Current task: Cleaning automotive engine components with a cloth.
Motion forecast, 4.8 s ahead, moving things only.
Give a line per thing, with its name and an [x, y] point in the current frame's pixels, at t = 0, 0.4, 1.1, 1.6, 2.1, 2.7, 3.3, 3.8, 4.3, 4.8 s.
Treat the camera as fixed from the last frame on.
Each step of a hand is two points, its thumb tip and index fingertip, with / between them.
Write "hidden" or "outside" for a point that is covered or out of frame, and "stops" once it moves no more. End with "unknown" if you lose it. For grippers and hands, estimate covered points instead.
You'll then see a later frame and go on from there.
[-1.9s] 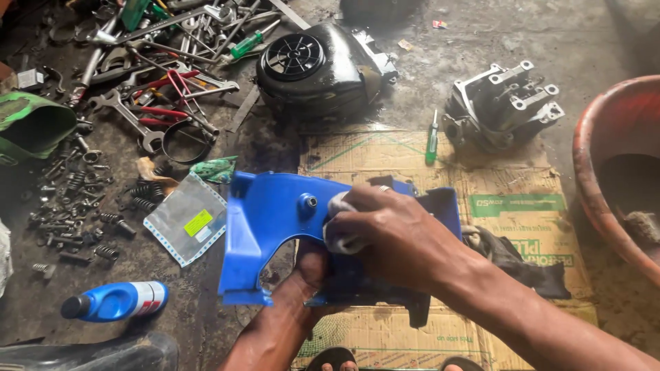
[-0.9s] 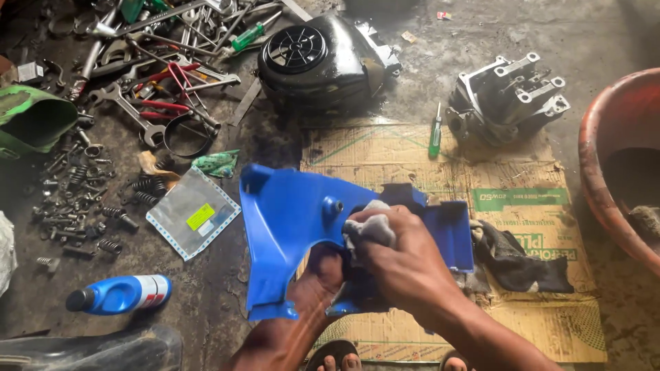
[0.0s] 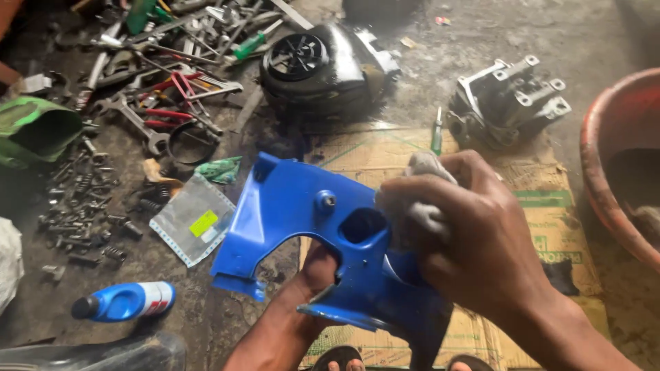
blue plastic engine shroud: [345, 247] [338, 238] [334, 241] [347, 222] [347, 226] [340, 213] [335, 215] [342, 210] [345, 198] [336, 197]
light grey cleaning cloth: [421, 198] [358, 214] [375, 204] [369, 201] [424, 197] [376, 200] [369, 204] [375, 198] [380, 192] [395, 225]
left hand: [357, 225]/[378, 222] [359, 219]/[393, 227] [358, 211]/[392, 224] [345, 241]/[368, 249] [346, 240]/[369, 246] [360, 204]/[395, 208] [359, 204]/[388, 208] [351, 204]/[372, 215] [357, 195]/[382, 213] [336, 197]/[359, 211]
right hand: [411, 234]/[385, 196] [367, 239]/[352, 233] [363, 207]/[376, 202] [362, 199]/[386, 201] [407, 189]/[414, 178] [379, 244]/[361, 209] [351, 204]/[370, 204] [358, 194]/[367, 197] [362, 190]/[385, 199] [378, 188]/[384, 200]

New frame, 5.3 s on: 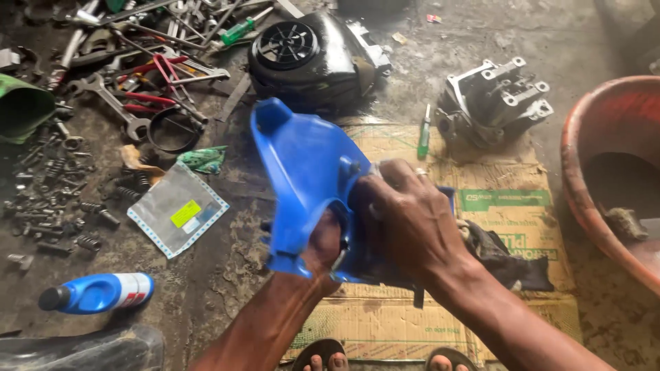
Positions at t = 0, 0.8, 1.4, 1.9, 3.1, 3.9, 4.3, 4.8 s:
blue plastic engine shroud: [335, 201] [330, 220] [329, 219] [325, 210] [387, 215] [356, 193] stops
light grey cleaning cloth: [376, 191] [381, 198] [367, 208] [368, 237] hidden [399, 193] [395, 186] [388, 190]
left hand: [333, 181]/[361, 186] [319, 202]/[354, 199] [341, 225]/[356, 211] [344, 212]/[372, 214] [344, 194]/[353, 218] [332, 176]/[353, 192] [331, 181]/[356, 192] [328, 181]/[353, 193]
right hand: [366, 201]/[359, 188] [381, 205]/[380, 185] [360, 265]/[363, 235] [383, 204]/[351, 196] [402, 207]/[403, 198] [373, 231]/[366, 199] [381, 209]/[373, 190] [371, 230]/[366, 201]

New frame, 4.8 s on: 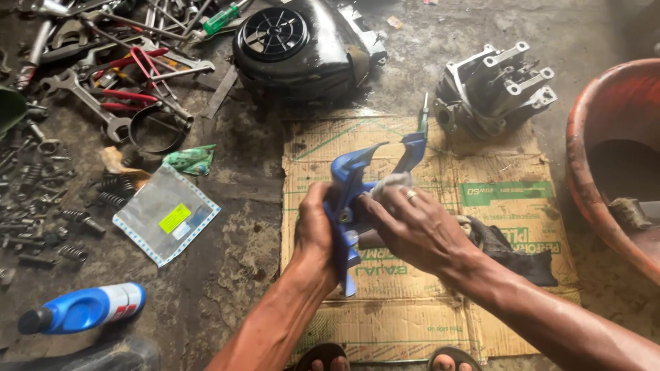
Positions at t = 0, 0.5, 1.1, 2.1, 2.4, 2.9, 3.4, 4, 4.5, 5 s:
blue plastic engine shroud: [357, 196] [364, 205] [365, 194] [373, 202] [374, 203] [359, 191] [330, 172] [370, 155] [423, 171] [385, 166]
light grey cleaning cloth: [392, 187] [411, 192] [391, 225] [402, 208] [372, 246] [391, 237] [416, 225] [350, 225] [368, 263] [361, 239]
left hand: [330, 181]/[357, 192] [340, 187]/[361, 202] [329, 183]/[356, 197] [341, 189]/[362, 210] [341, 185]/[361, 205] [321, 175]/[348, 190] [268, 176]/[319, 173] [326, 193]/[327, 193] [356, 176]/[382, 176] [320, 189]/[360, 243]
right hand: [374, 229]/[369, 198] [378, 231]/[374, 215] [397, 226]/[390, 203] [362, 229]/[359, 206] [367, 221]/[351, 209] [385, 224]/[372, 188] [430, 203]/[399, 180] [302, 277]/[321, 213] [318, 313]/[343, 253] [379, 299]/[357, 232]

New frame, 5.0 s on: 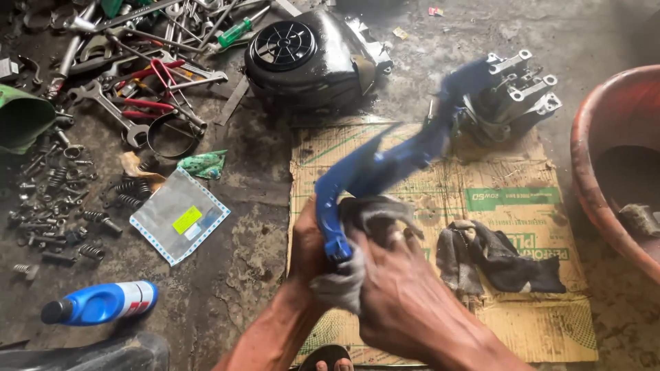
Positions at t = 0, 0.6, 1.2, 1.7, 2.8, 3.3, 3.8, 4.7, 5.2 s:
blue plastic engine shroud: [382, 170] [360, 162] [295, 142] [363, 178] [338, 176] [316, 175] [348, 189] [376, 212] [385, 210]
light grey cleaning cloth: [361, 242] [354, 232] [482, 246] [361, 262] hidden [445, 279] [365, 290] [414, 261] [421, 262]
left hand: [319, 192]/[356, 244] [312, 199]/[327, 203] [267, 172]/[300, 163] [300, 201]/[361, 210] [282, 198]/[317, 185] [270, 191]/[304, 182] [308, 207]/[335, 202] [316, 214]/[366, 211] [324, 208]/[371, 211]
right hand: [377, 302]/[357, 235] [364, 281]/[347, 236] [484, 294]/[470, 242] [361, 322]/[369, 305] unknown

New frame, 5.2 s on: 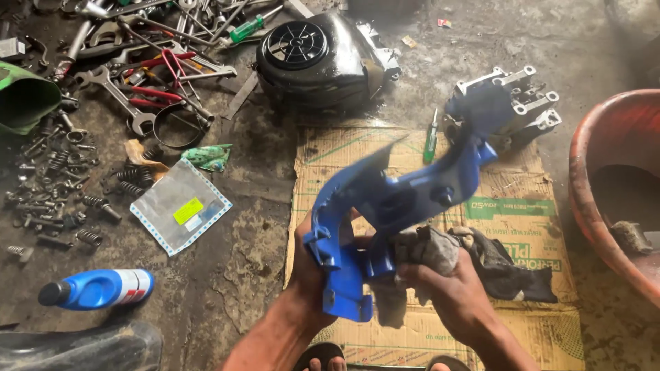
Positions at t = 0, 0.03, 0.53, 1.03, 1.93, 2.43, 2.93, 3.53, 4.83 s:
blue plastic engine shroud: [390, 206] [391, 206] [404, 212] [384, 197] [380, 200] [378, 201] [371, 209] [319, 173] [342, 198]
light grey cleaning cloth: [421, 260] [422, 260] [440, 257] [425, 236] [409, 259] [405, 253] [402, 257] [482, 267] [352, 272]
left hand: [331, 201]/[376, 206] [328, 203]/[374, 208] [332, 214]/[365, 218] [321, 201]/[361, 212] [310, 203]/[341, 205] [302, 203]/[333, 204] [300, 197]/[335, 196] [300, 196]/[341, 204] [335, 217]/[355, 214]
right hand: [409, 272]/[402, 257] [409, 271]/[402, 258] [407, 253]/[402, 244] [414, 246]/[405, 238] [405, 280]/[397, 270] [397, 268]/[393, 255] [415, 270]/[397, 258] [490, 275]/[474, 236] [361, 337]/[321, 296]

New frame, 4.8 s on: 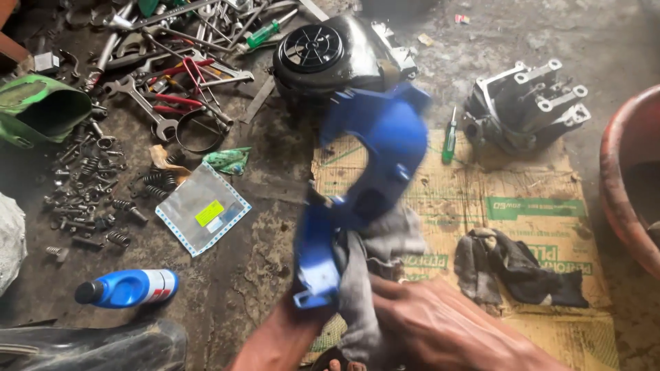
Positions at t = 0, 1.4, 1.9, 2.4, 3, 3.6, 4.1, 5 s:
blue plastic engine shroud: [361, 196] [435, 235] [439, 230] [493, 250] [344, 200] [341, 199] [332, 191] [456, 241]
light grey cleaning cloth: [371, 268] [387, 294] hidden hidden [429, 245] [421, 249] [412, 253] [382, 310]
left hand: [354, 214]/[374, 212] [379, 230]/[404, 237] [391, 237]/[413, 238] [417, 251]/[414, 211] [374, 241]/[384, 231] [356, 212]/[391, 210] [366, 232]/[384, 224] [387, 241]/[402, 228]
right hand: [380, 332]/[341, 291] [396, 348]/[366, 325] unknown

